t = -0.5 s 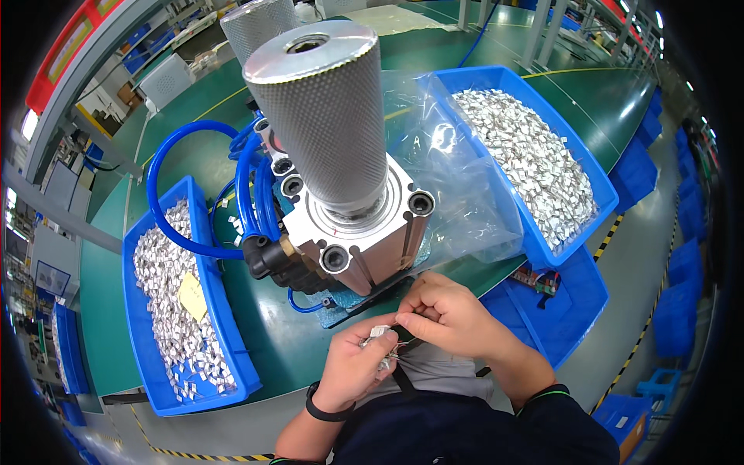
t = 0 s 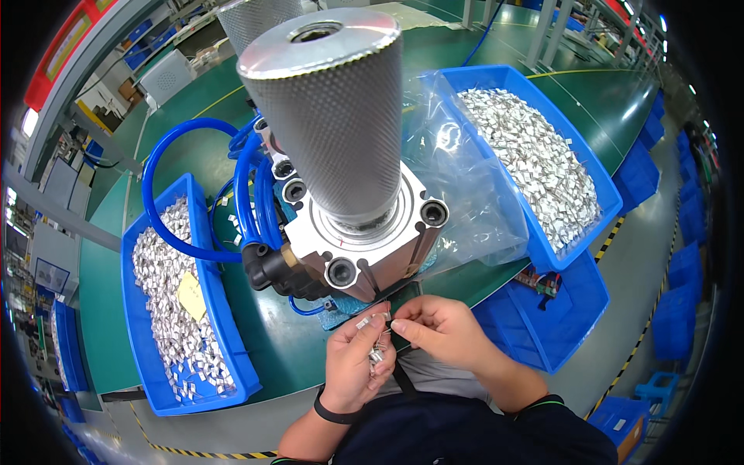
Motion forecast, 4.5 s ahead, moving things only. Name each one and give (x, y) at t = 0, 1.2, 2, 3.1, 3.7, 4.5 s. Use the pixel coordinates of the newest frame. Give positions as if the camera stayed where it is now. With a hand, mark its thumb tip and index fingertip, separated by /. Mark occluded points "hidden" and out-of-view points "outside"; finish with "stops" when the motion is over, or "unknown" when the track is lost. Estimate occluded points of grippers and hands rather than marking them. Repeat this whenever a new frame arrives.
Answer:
handful of small white metal parts: (375, 353) (367, 355) (376, 356) (402, 363) (378, 355) (377, 348)
small white metal part: (388, 317) (385, 306) (396, 335) hidden hidden hidden
small white metal part: (363, 323) (351, 325) (362, 325) (399, 334) (408, 322) (399, 319)
left hand: (376, 320)/(389, 312) (360, 320)/(376, 312) (371, 320)/(387, 313) (413, 337)/(420, 338) (392, 324)/(396, 325) (385, 314)/(390, 314)
right hand: (400, 323)/(398, 319) (395, 299)/(399, 309) (404, 328)/(406, 331) (404, 338)/(400, 314) (412, 327)/(414, 330) (403, 322)/(399, 325)

